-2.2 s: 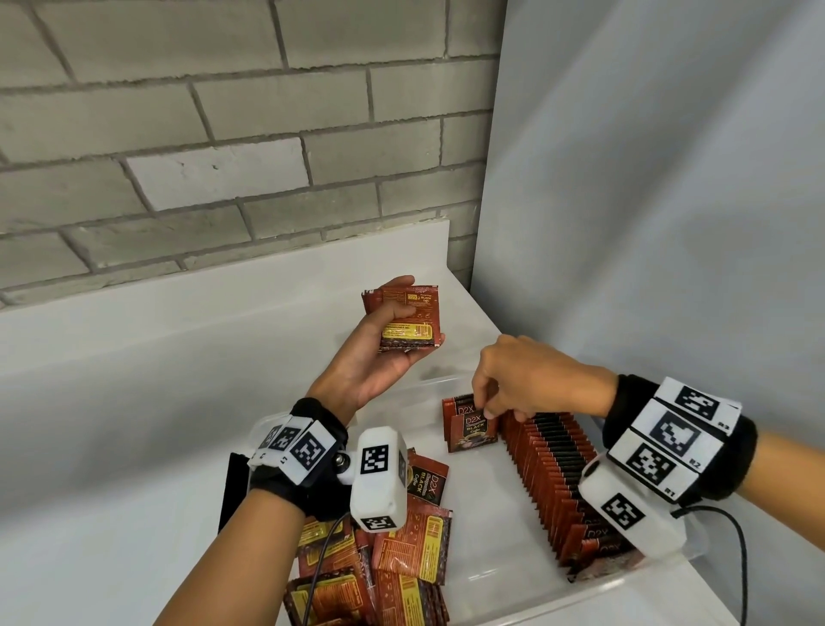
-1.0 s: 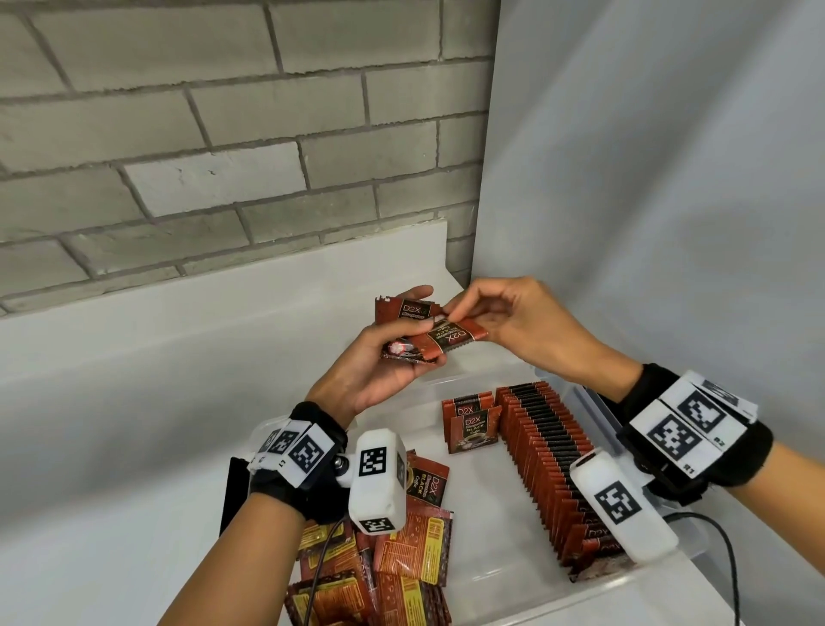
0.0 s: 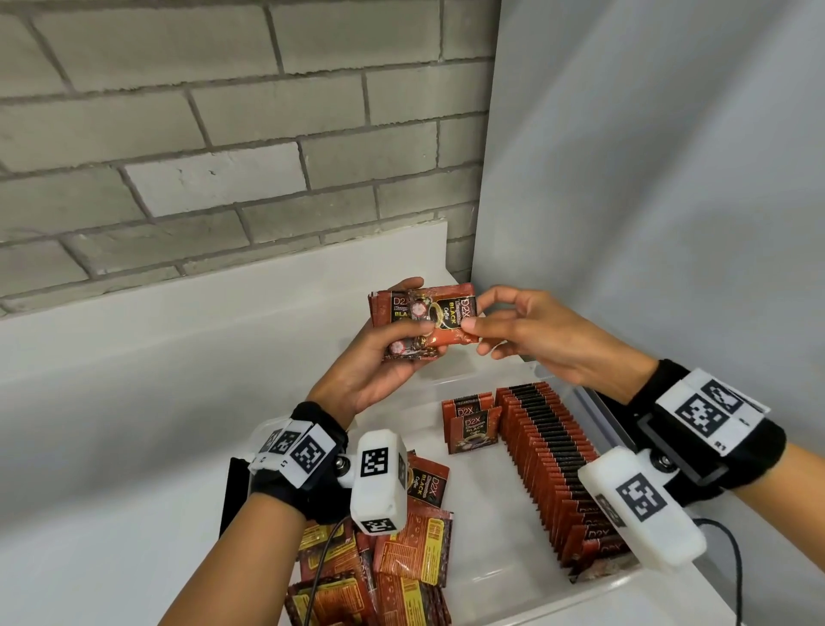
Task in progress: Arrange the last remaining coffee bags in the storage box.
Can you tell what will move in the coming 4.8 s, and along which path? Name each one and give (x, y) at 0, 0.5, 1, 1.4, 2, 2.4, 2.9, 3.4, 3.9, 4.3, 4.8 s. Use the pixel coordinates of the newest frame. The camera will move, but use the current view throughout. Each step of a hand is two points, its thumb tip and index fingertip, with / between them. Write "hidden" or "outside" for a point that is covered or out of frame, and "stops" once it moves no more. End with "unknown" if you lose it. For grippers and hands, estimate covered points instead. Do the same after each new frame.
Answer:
small stack of red coffee bags: (401, 323) (403, 323) (404, 323) (402, 321) (404, 324) (404, 327) (401, 327) (405, 315) (431, 435) (440, 439) (457, 434)
red coffee bag: (442, 319) (472, 425) (475, 429) (480, 435) (479, 434) (480, 436) (480, 436) hidden hidden hidden hidden
red coffee bag: hidden hidden hidden hidden (415, 325) (428, 333) (447, 343) (477, 426) (482, 435) (483, 437) (491, 437)
left hand: (437, 327)/(431, 284) (411, 293)/(422, 285) (414, 294)/(424, 286) (415, 309)/(424, 283) (425, 320)/(426, 283) (438, 335)/(437, 287) (441, 312)/(446, 283) (431, 313)/(445, 278) (453, 446)/(461, 441) (457, 451)/(468, 436) (478, 445)/(489, 429)
right hand: (462, 324)/(465, 319) (472, 407)/(471, 398) (476, 407)/(480, 395) (481, 409)/(482, 390) (476, 408)/(479, 394) (452, 359)/(465, 333) (462, 336)/(464, 326) (488, 401)/(492, 391) (497, 423)/(495, 396) (516, 452)/(507, 441) (513, 440)/(493, 431)

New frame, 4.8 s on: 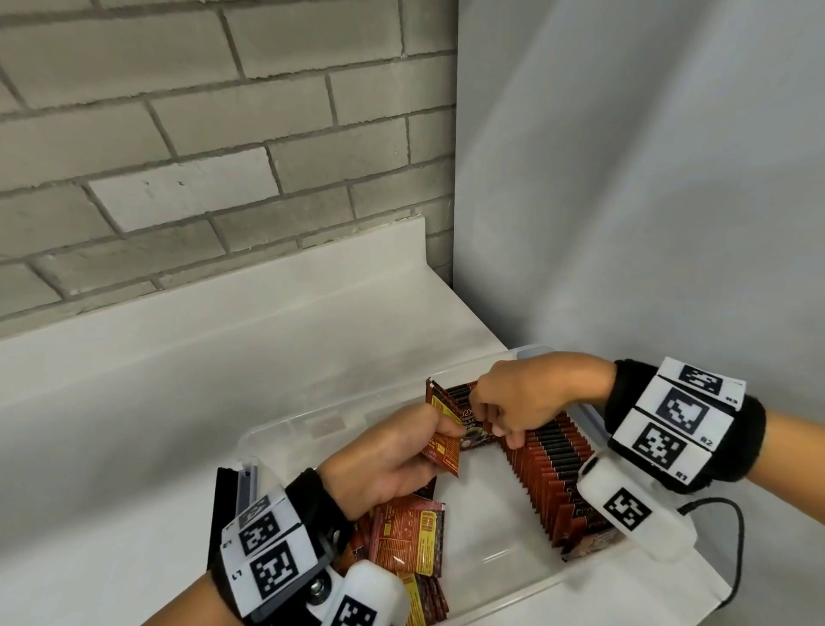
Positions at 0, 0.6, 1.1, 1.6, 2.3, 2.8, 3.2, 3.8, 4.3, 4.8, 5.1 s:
small stack of red coffee bags: (443, 426) (393, 349) (402, 340) (402, 344) (379, 329) (381, 331) (384, 328) (390, 332) (391, 338) (408, 342) (398, 343)
red coffee bag: hidden hidden (427, 336) (424, 318) (451, 366) (468, 423) stops
red coffee bag: hidden hidden hidden hidden hidden hidden hidden hidden (416, 336) (429, 300) (417, 316)
left hand: (464, 435)/(475, 418) (423, 353)/(433, 340) (425, 312)/(448, 322) (428, 329)/(441, 320) (392, 301)/(415, 299) (393, 304)/(418, 302) (404, 319)/(417, 303) (415, 321)/(422, 301) (434, 337)/(438, 315) (392, 297)/(435, 305) (434, 338)/(438, 317)
right hand: (499, 427)/(479, 421) (456, 376)/(458, 384) (455, 350)/(450, 338) (460, 332)/(455, 316) (479, 360)/(475, 351) (474, 403)/(476, 404) (481, 409)/(482, 401) (483, 412)/(483, 400) (438, 353)/(438, 344) (458, 307)/(454, 286) (452, 317)/(445, 303)

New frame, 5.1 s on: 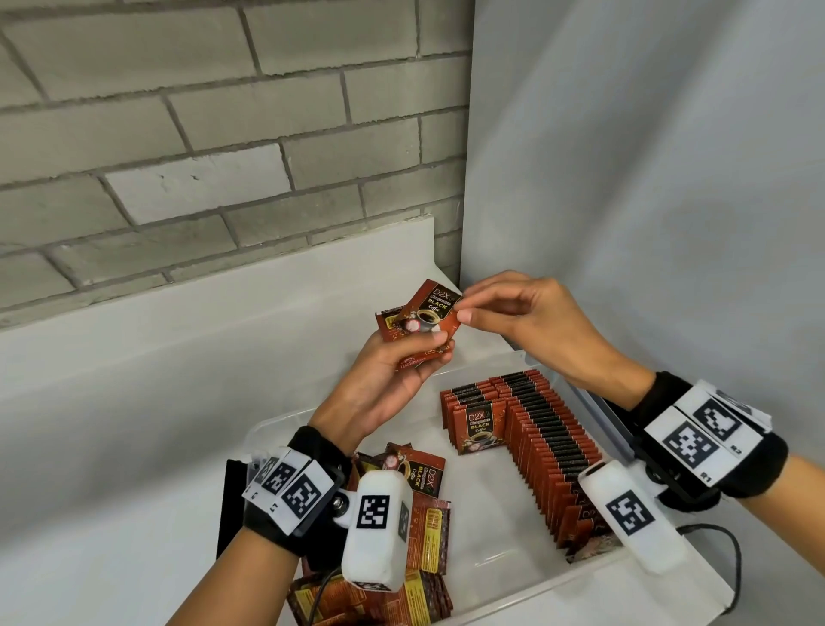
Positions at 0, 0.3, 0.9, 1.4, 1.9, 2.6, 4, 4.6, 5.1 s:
small stack of red coffee bags: (409, 341) (411, 341) (409, 333) (410, 335) (412, 334) (415, 332) (466, 378) (474, 443) (472, 435)
red coffee bag: (429, 314) (437, 314) (477, 420) (477, 429) (478, 431) (480, 435) (480, 435) hidden hidden
left hand: (445, 336)/(448, 315) (451, 348)/(453, 317) (417, 302)/(438, 301) (419, 301)/(440, 302) (434, 332)/(437, 319) (440, 334)/(444, 320) (460, 347)/(465, 339) (480, 426)/(480, 418) (457, 428)/(494, 378)
right hand: (463, 316)/(456, 302) (468, 305)/(462, 296) (480, 398)/(478, 391) (483, 411)/(483, 402) (484, 420)/(487, 406) (450, 339)/(456, 330) (484, 343)/(480, 341) (497, 462)/(492, 460) (495, 459)/(503, 467)

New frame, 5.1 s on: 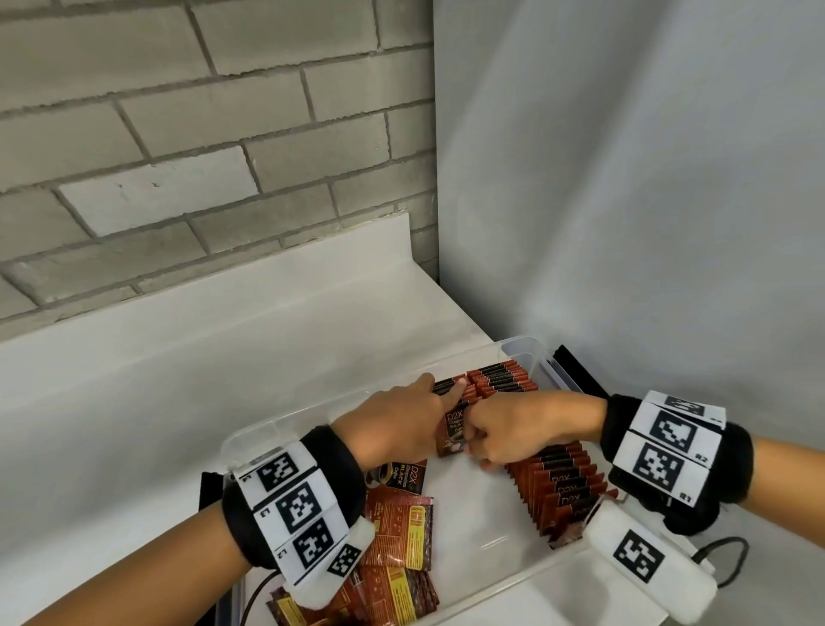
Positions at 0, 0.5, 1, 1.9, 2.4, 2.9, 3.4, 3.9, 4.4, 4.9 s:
thick bunch of red coffee bags: hidden (393, 522) (393, 522) (393, 522) (377, 523) (373, 531) (374, 540) (367, 524) (351, 352) (376, 299)
left hand: (436, 424)/(471, 371) (402, 425)/(412, 402) (433, 453)/(452, 429) (417, 456)/(446, 443) (312, 484)/(363, 470) (309, 517)/(329, 505) (316, 540)/(338, 521) (314, 546)/(325, 532) (332, 336)/(348, 313) (371, 275)/(362, 261)
right hand: (475, 452)/(485, 459) (462, 450)/(474, 450) (467, 443)/(473, 447) (464, 460)/(459, 459) (392, 526)/(379, 438) (378, 524)/(390, 500) (375, 536)/(374, 500) (373, 510)/(372, 503) (377, 312)/(352, 328) (378, 286)/(368, 266)

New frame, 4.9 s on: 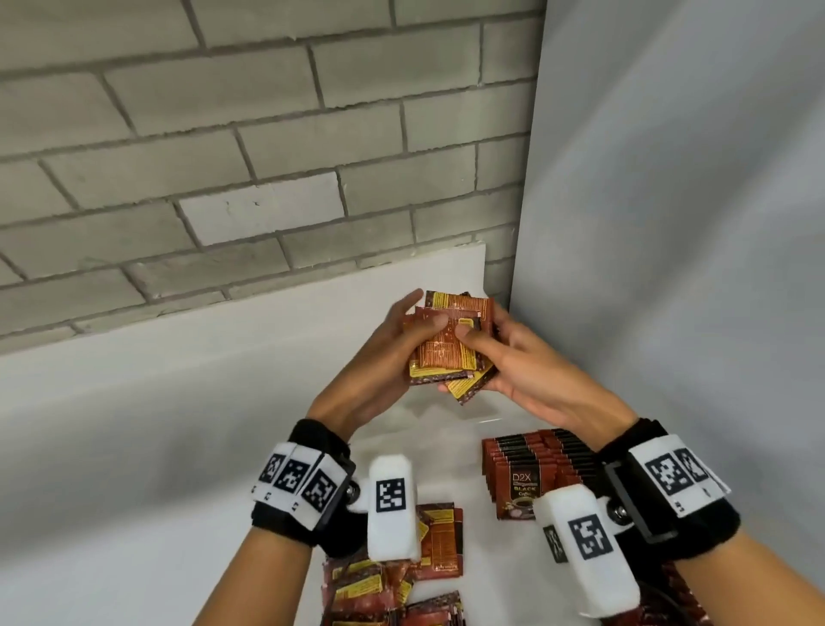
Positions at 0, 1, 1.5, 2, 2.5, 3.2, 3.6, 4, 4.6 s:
thick bunch of red coffee bags: (451, 343) (446, 348) (445, 350) (459, 355) (470, 359) (466, 345) (467, 341) (438, 345) (439, 350)
left hand: (448, 316)/(438, 297) (448, 343)/(456, 322) (450, 345)/(450, 325) (449, 343)/(459, 339) (455, 378)/(467, 337) (444, 338)/(448, 324) (455, 353)/(466, 335) (454, 340)/(467, 324) (449, 350)/(473, 336)
right hand: (454, 328)/(445, 305) (473, 326)/(498, 318) (464, 330)/(481, 321) (481, 322)/(483, 307) (484, 335)/(482, 330) (485, 330)/(483, 330) (487, 325)/(476, 327) (459, 335)/(444, 336) (426, 399)/(451, 301)

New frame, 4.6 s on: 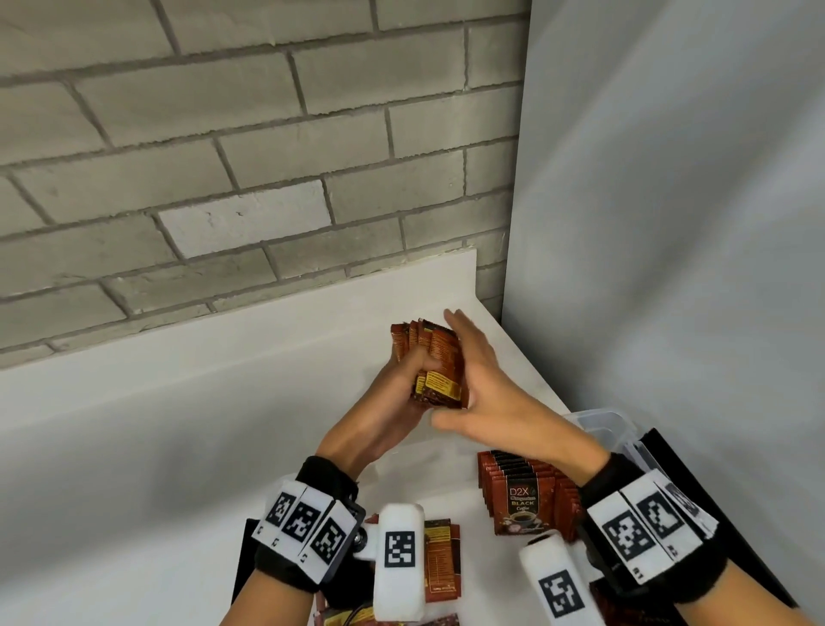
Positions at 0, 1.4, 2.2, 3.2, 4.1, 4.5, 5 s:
thick bunch of red coffee bags: (431, 363) (428, 365) (398, 354) (404, 352) (425, 362) (433, 367) (434, 375)
red coffee bag: hidden (435, 363) (437, 349) (498, 463) (525, 520) stops
red coffee bag: hidden hidden hidden hidden hidden (443, 368) (461, 379)
left hand: (441, 361)/(465, 346) (438, 361)/(446, 323) (424, 349)/(423, 313) (415, 328)/(417, 316) (443, 358)/(441, 321) (453, 367)/(450, 322) (473, 367)/(473, 335)
right hand: (418, 414)/(442, 310) (457, 335)/(456, 314) (475, 346)/(455, 327) (512, 440)/(506, 429) (529, 509)/(520, 494) (503, 464)/(507, 451) (479, 394)/(479, 375)

